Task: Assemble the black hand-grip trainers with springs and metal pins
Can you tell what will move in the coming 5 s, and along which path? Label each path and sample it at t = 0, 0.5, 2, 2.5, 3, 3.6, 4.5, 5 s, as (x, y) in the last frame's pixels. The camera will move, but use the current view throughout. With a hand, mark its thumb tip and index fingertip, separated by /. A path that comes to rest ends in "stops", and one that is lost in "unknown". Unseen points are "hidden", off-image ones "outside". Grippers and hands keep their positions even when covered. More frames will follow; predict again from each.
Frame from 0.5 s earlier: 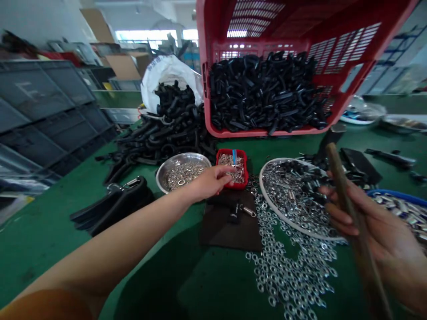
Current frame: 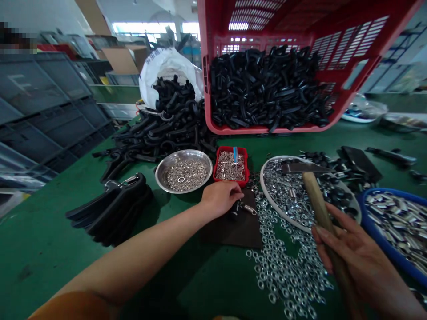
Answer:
black grip handle with metal spring: (236, 210) (238, 210) (253, 189) (246, 199) (247, 207) (245, 199) (247, 203) (248, 205)
black hooked plastic grip handle: hidden hidden hidden hidden (212, 151) (229, 176) (233, 188) (234, 207)
wooden-handled hammer: (324, 222) (315, 221) (327, 195) stops
left hand: (243, 193)/(239, 194) (244, 199)/(239, 199) (267, 207)/(245, 175) (213, 145)/(209, 145) (220, 143)/(219, 147) (234, 179)/(238, 180) (236, 186)/(243, 190) (240, 187)/(249, 201)
right hand: (317, 226)/(318, 204) (314, 240)/(316, 209) (265, 178)/(257, 177) (249, 181)/(250, 186) (249, 188)/(252, 189) (248, 189)/(256, 185) (242, 192)/(246, 188) (244, 197)/(251, 166)

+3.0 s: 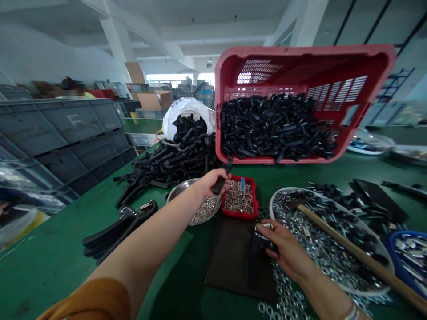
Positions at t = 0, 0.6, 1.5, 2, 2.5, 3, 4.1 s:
black grip handle with metal spring: (256, 244) (255, 236) (257, 240) (258, 242) (252, 248) (251, 241) (241, 253)
black hooked plastic grip handle: (221, 181) (237, 208) (241, 222) (243, 244) (242, 242) (245, 238) (224, 251)
left hand: (228, 175)/(228, 178) (243, 213)/(246, 214) (245, 221)/(252, 225) (249, 222)/(259, 237) (240, 213)/(250, 231) (240, 214)/(247, 221) (239, 208)/(234, 202)
right hand: (258, 222)/(261, 223) (257, 225)/(265, 221) (251, 228)/(255, 223) (253, 234)/(259, 200) (251, 235)/(254, 244) (247, 229)/(250, 239) (246, 203)/(246, 204)

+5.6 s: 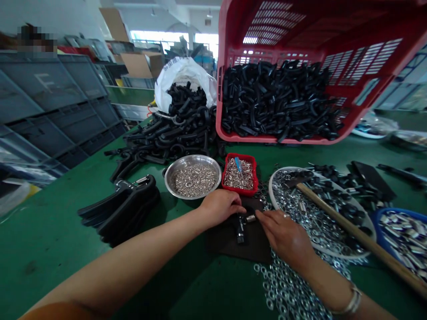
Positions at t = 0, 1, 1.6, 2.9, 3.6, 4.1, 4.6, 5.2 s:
black grip handle with metal spring: (240, 228) (241, 228) (249, 223) (242, 223) (238, 222) (238, 222) (240, 222) (242, 222)
black hooked plastic grip handle: (227, 223) (233, 231) (241, 225) (233, 232) (227, 233) (227, 233) (230, 230) (231, 231)
left hand: (246, 209)/(240, 208) (246, 216)/(239, 214) (256, 234)/(242, 216) (232, 205)/(236, 195) (201, 183)/(200, 183) (207, 179)/(206, 180) (235, 205)/(233, 204) (234, 205)/(232, 204)
right hand: (267, 224)/(256, 213) (272, 230)/(257, 213) (266, 228)/(260, 217) (239, 170)/(240, 165) (201, 178)/(204, 174) (217, 182)/(217, 185) (257, 214)/(254, 215) (259, 216)/(255, 215)

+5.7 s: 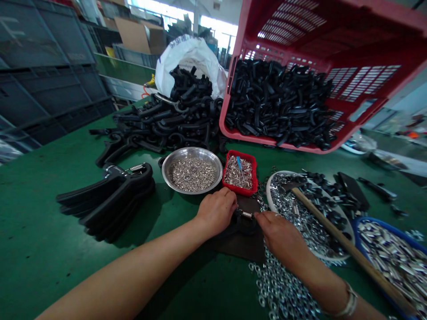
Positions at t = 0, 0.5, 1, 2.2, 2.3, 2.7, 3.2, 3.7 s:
left hand: (236, 205)/(233, 203) (252, 204)/(246, 214) (243, 193)/(239, 202) (239, 211)/(238, 209) (239, 212)/(238, 210) stops
right hand: (266, 224)/(255, 219) (250, 207)/(244, 204) (251, 204)/(247, 205) (249, 238)/(240, 221) (250, 239)/(242, 222) (253, 239)/(243, 223) stops

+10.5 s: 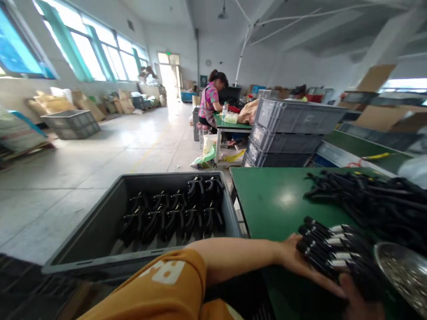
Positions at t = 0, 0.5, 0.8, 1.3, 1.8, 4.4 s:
stack of assembled black hand grips: (340, 256) (232, 213) (194, 198) (173, 191) (178, 188) hidden

